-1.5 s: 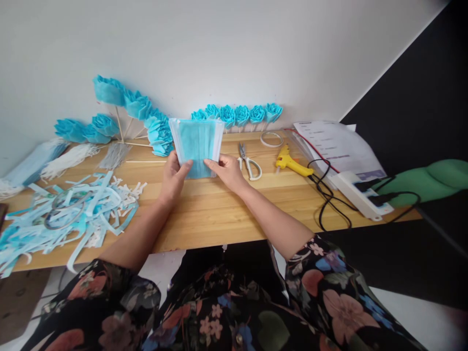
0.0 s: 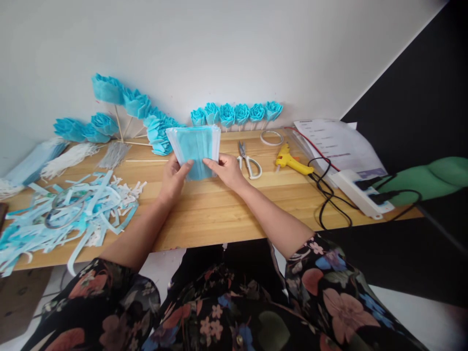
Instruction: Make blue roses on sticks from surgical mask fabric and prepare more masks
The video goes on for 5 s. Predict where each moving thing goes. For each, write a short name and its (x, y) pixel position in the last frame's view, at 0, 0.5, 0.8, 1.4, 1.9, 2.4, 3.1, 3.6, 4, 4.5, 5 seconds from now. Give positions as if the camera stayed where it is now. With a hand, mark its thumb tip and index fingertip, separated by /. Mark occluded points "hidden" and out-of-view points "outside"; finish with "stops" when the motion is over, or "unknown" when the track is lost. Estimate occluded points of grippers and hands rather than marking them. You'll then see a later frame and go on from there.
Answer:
left hand: (193, 160)/(192, 151) (193, 160)/(191, 149) (192, 160)/(190, 154) (193, 160)/(191, 151) (190, 158)/(190, 152) (191, 159)/(189, 155) (190, 156)/(186, 157) (179, 152)/(183, 150) (196, 161)/(189, 156) (184, 154)/(177, 141) (195, 159)/(187, 153)
right hand: (204, 159)/(212, 169) (201, 162)/(205, 167) (205, 157)/(216, 168) (200, 163)/(203, 167) (202, 160)/(211, 168) (203, 161)/(213, 170) (202, 162)/(208, 169) (202, 159)/(204, 163) (201, 160)/(199, 160) (206, 155)/(214, 166) (204, 160)/(215, 169)

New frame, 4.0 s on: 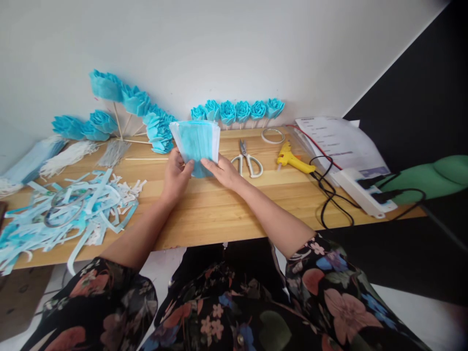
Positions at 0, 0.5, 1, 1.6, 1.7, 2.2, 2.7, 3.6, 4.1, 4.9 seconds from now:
stack of blue mask fabric sheets: (196, 147) (199, 143) (197, 148) (196, 146) (195, 146) (195, 147) (208, 135) (214, 131) stops
left hand: (196, 159)/(189, 154) (184, 153)/(177, 139) (195, 158)/(187, 151) (195, 157)/(187, 152) (195, 158)/(188, 151) (194, 157)/(187, 154) (166, 142)/(167, 137) (121, 160)/(121, 160) (125, 152)/(117, 152) (125, 153)/(127, 149)
right hand: (201, 159)/(199, 158) (206, 153)/(214, 165) (204, 158)/(215, 167) (205, 159)/(212, 167) (205, 159)/(213, 167) (204, 159)/(214, 168) (212, 150)/(221, 160) (217, 147)/(221, 158) (218, 146)/(219, 155) (220, 145)/(219, 153)

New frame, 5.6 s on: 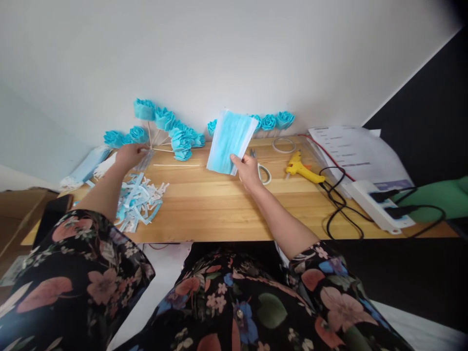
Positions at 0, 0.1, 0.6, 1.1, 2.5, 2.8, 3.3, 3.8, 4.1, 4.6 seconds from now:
stack of blue mask fabric sheets: (230, 142) (232, 140) (221, 151) (218, 155) (219, 154) (213, 160) (212, 160) (216, 153) (213, 159) (210, 158)
thin metal wire: (148, 149) (147, 147) (136, 164) (139, 172) hidden hidden hidden hidden hidden hidden
left hand: (147, 152)/(146, 149) (143, 147)/(142, 144) (133, 162)/(132, 162) (140, 172)/(134, 172) (131, 173)/(124, 172) (132, 171)/(126, 172) (193, 163)/(193, 144) (215, 159)/(213, 159) (217, 166)/(215, 163) (215, 164)/(213, 160)
right hand: (231, 154)/(231, 161) (232, 153)/(232, 161) (223, 164)/(226, 172) (222, 165)/(230, 174) (221, 165)/(229, 173) (219, 167)/(230, 176) (217, 167)/(230, 177) (221, 164)/(223, 168) stops

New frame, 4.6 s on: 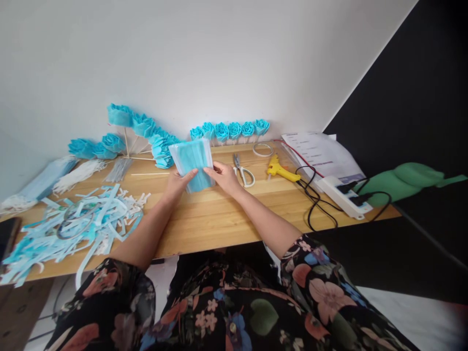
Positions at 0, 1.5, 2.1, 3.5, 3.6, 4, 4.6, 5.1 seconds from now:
stack of blue mask fabric sheets: (194, 164) (195, 166) (199, 170) (201, 167) (201, 166) (200, 169) (208, 154) (202, 170)
left hand: (199, 169)/(196, 166) (199, 171)/(199, 167) (203, 173)/(202, 170) (202, 173)/(205, 166) (201, 173)/(204, 164) (195, 169)/(200, 161) (182, 156)/(200, 158) (186, 161)/(200, 168)
right hand: (205, 168)/(206, 173) (205, 166)/(211, 174) (204, 167)/(207, 174) (208, 165)/(208, 165) (208, 165)/(210, 157) (211, 165)/(206, 163) (217, 154)/(222, 169) (204, 169)/(218, 180)

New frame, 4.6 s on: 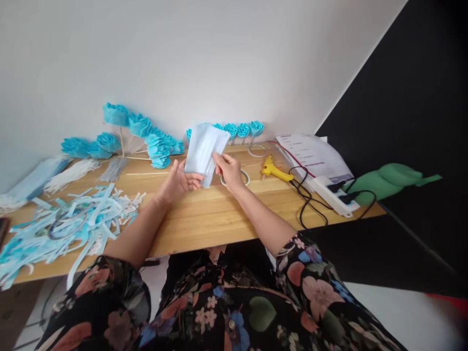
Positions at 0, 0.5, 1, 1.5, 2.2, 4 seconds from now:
stack of blue mask fabric sheets: (205, 154) (198, 169) (199, 168) (195, 167) (199, 170) (199, 167)
left hand: (179, 156)/(196, 158) (182, 160)/(197, 168) (196, 169)/(189, 180) (189, 165)/(189, 168) (201, 177)/(204, 175) (197, 176)/(196, 165)
right hand: (213, 153)/(218, 168) (200, 168)/(214, 179) (206, 162)/(220, 172) (202, 160)/(217, 169) (206, 164)/(214, 170) (206, 167)/(207, 178)

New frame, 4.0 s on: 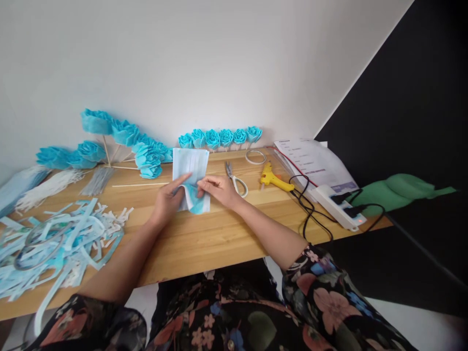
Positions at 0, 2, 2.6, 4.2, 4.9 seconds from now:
right hand: (198, 182)/(199, 192) (194, 191)/(200, 205) (208, 167)/(211, 172) (195, 191)/(200, 202) (208, 166)/(213, 175)

